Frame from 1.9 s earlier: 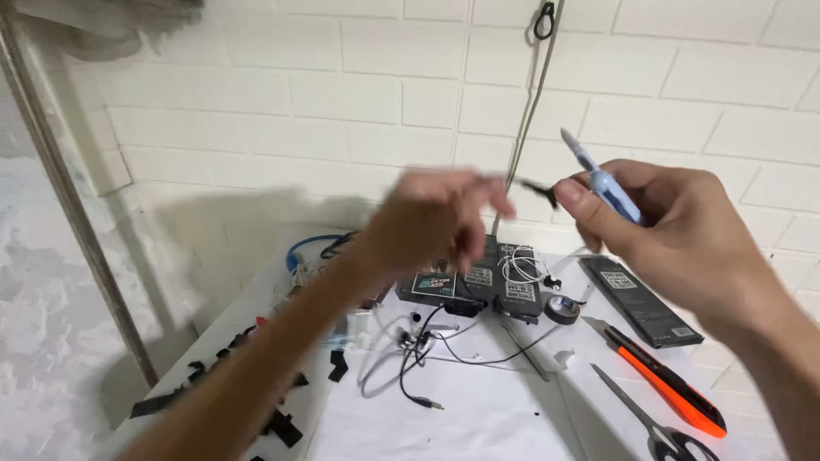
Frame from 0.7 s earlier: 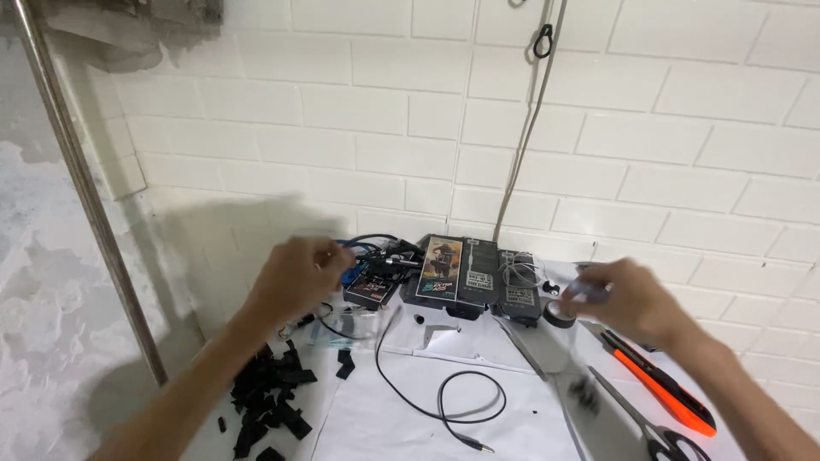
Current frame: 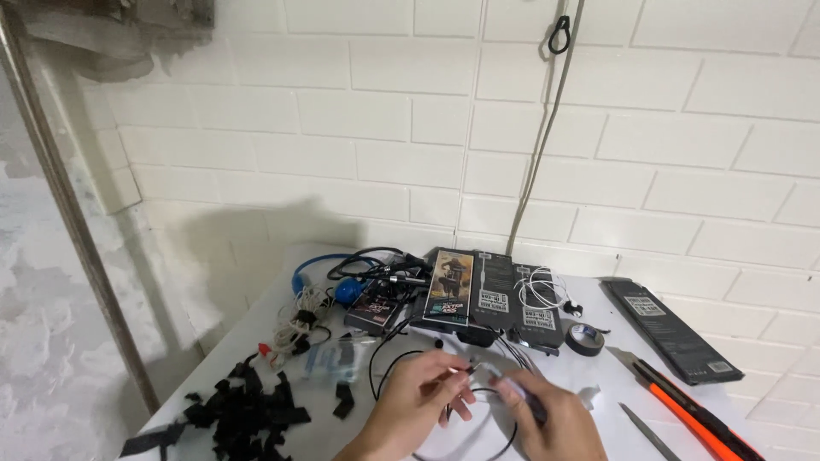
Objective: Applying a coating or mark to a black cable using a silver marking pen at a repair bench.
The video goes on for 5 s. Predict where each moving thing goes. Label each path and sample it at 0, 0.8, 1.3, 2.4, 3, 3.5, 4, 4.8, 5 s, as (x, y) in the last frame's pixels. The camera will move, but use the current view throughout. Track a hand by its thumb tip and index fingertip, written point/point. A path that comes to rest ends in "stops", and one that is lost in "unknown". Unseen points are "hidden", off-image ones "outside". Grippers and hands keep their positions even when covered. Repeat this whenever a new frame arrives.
black earphone cable: (416, 359) (435, 373) stops
right hand: (499, 388)/(490, 388) (497, 389)/(489, 371) (495, 388)/(486, 376) (496, 391)/(488, 375) (490, 398)/(483, 381) (492, 395)/(485, 382) (491, 392)/(481, 390) (489, 392)/(479, 380) (486, 398)/(476, 380)

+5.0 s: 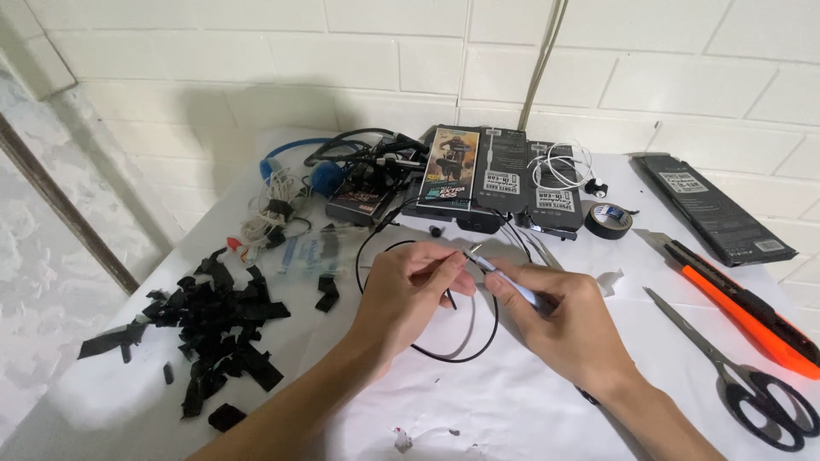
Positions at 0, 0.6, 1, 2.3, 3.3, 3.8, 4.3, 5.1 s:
light blue pen-shaped tool with silver tip: (510, 284) (519, 268) (517, 264) (513, 283) (521, 274) (531, 262) (609, 211) (559, 267)
black earphone cable: (429, 259) (430, 259) (430, 260) (433, 261) (430, 261) (433, 260) (465, 246) (432, 304)
left hand: (462, 258)/(469, 261) (462, 257)/(470, 261) (463, 254)/(471, 265) (463, 259)/(477, 269) (463, 259)/(475, 269) (467, 260)/(473, 270) (458, 297)/(477, 281) (542, 366)/(537, 309)
right hand: (491, 285)/(481, 267) (501, 275)/(489, 263) (507, 270)/(497, 250) (494, 285)/(479, 269) (500, 276)/(495, 239) (516, 267)/(506, 248) (605, 206)/(583, 220) (532, 285)/(558, 314)

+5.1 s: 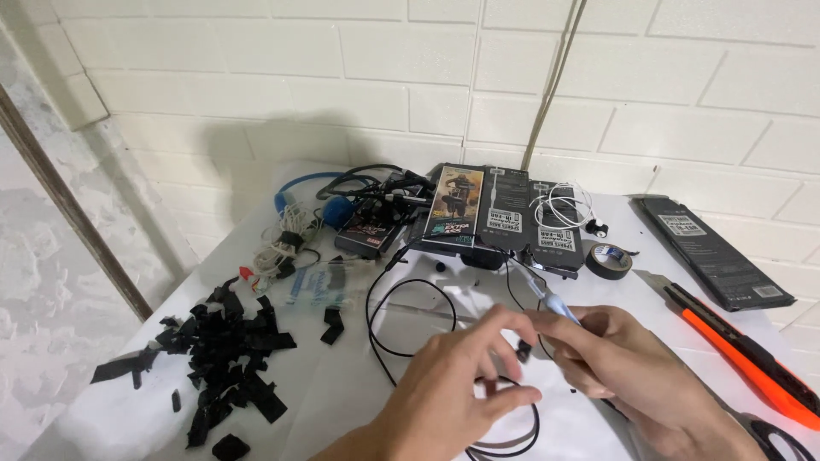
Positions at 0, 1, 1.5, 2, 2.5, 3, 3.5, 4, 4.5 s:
light blue pen-shaped tool with silver tip: (556, 305) (534, 333) (519, 340) (527, 335) (521, 329) (524, 315) (529, 321) (525, 324) (518, 323)
black earphone cable: (429, 341) (444, 342) (424, 359) (425, 365) (424, 355) stops
left hand: (538, 405)/(533, 347) (474, 300)/(481, 298) (468, 300)/(467, 290) (475, 306)/(479, 299) (468, 287)/(465, 284) (470, 299)/(474, 297) (470, 299)/(472, 297) (474, 307)/(475, 298) (469, 299)/(470, 310)
right hand: (530, 322)/(555, 352) (502, 330)/(492, 322) (493, 342)/(479, 326) (499, 335)/(486, 325) (498, 319)/(510, 355) (513, 310)/(512, 330) (504, 319)/(500, 310) (501, 329)/(494, 309) (500, 335)/(495, 310)

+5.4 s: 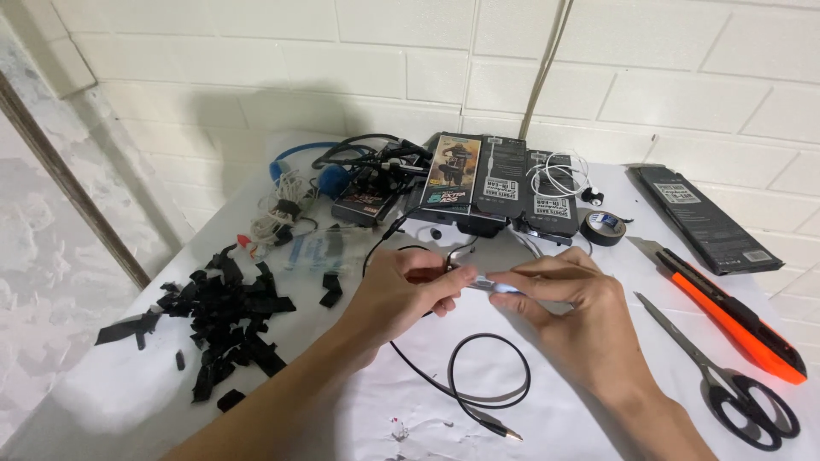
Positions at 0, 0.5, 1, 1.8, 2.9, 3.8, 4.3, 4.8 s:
light blue pen-shaped tool with silver tip: (510, 288) (519, 293) (528, 291) (524, 299) (490, 309) stops
left hand: (474, 271)/(458, 299) (476, 263)/(469, 298) (484, 285)/(478, 292) (479, 274)/(469, 288) (462, 266)/(465, 257) (471, 263)/(461, 262) stops
right hand: (496, 302)/(490, 275) (491, 302)/(492, 283) (496, 287)/(490, 283) (493, 295)/(479, 287) (510, 299)/(525, 253) (509, 323)/(522, 329) (540, 348)/(552, 339) outside

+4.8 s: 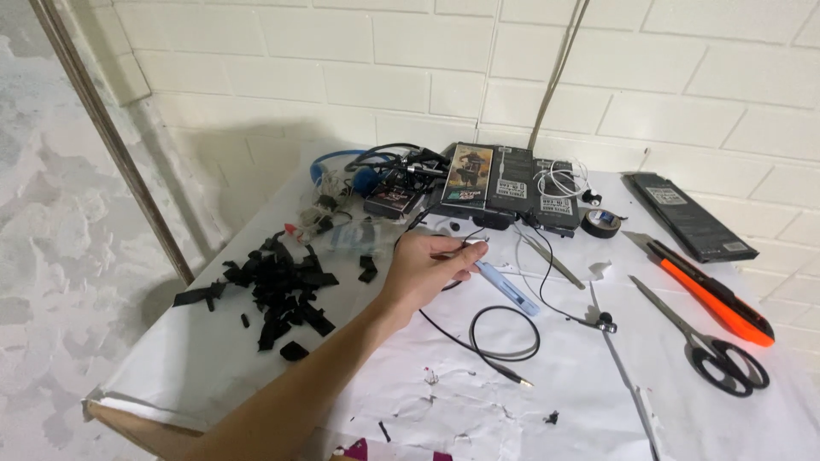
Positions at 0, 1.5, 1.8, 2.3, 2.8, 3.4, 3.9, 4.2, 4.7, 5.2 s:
light blue pen-shaped tool with silver tip: (506, 288) (499, 259) (517, 255) (511, 252) (498, 272) (526, 270) (531, 266) (549, 250) (561, 241) (538, 265)
black earphone cable: (451, 289) (448, 292) (448, 293) (448, 292) (464, 302) (481, 289) stops
left hand: (492, 248)/(480, 251) (467, 241)/(471, 228) (470, 251)/(474, 250) (466, 246)/(473, 244) (483, 259)/(487, 275) (493, 257)/(492, 272) (489, 249)/(498, 270) (489, 256)/(496, 277) (489, 246)/(479, 288) (487, 243)/(489, 248)
right hand: (582, 442)/(597, 364) (501, 253)/(497, 274) (503, 255)/(501, 251) (495, 247)/(491, 247) (504, 261)/(482, 269) (508, 253)/(487, 260) (516, 245)/(491, 233) (541, 221)/(518, 217) (553, 213)/(535, 219) (519, 234)/(489, 253)

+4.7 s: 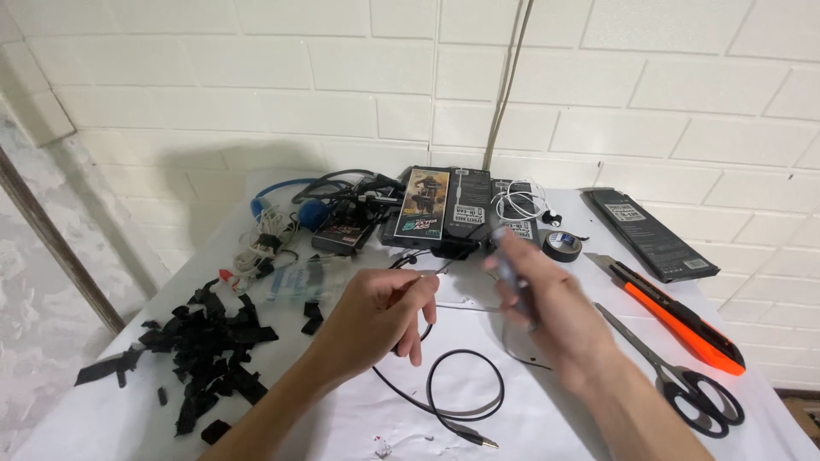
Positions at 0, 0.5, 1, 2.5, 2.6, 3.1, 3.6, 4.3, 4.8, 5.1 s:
light blue pen-shaped tool with silver tip: (510, 274) (487, 303) (489, 306) (608, 270) (643, 250) (478, 321) (468, 308) (482, 299) (480, 299) (481, 309)
black earphone cable: (425, 330) (429, 330) (414, 336) (438, 321) (441, 321) (441, 323) (438, 325) (440, 323) (435, 330) (434, 335)
left hand: (435, 284)/(427, 331) (434, 280)/(439, 283) (402, 268)/(415, 276) (413, 299)/(408, 284) (424, 312)/(409, 301) (431, 306)/(424, 308) (435, 294)/(434, 278) (422, 284)/(432, 270) (418, 281)/(426, 267) (421, 295)/(428, 275)
right hand: (501, 243)/(485, 248) (467, 268)/(439, 289) (469, 273)/(452, 303) (578, 261)/(611, 278) (597, 242)/(627, 265) (460, 335)/(470, 334) (443, 311)/(453, 325) (461, 293)/(447, 308) (458, 295)/(443, 311) (454, 308)/(441, 308)

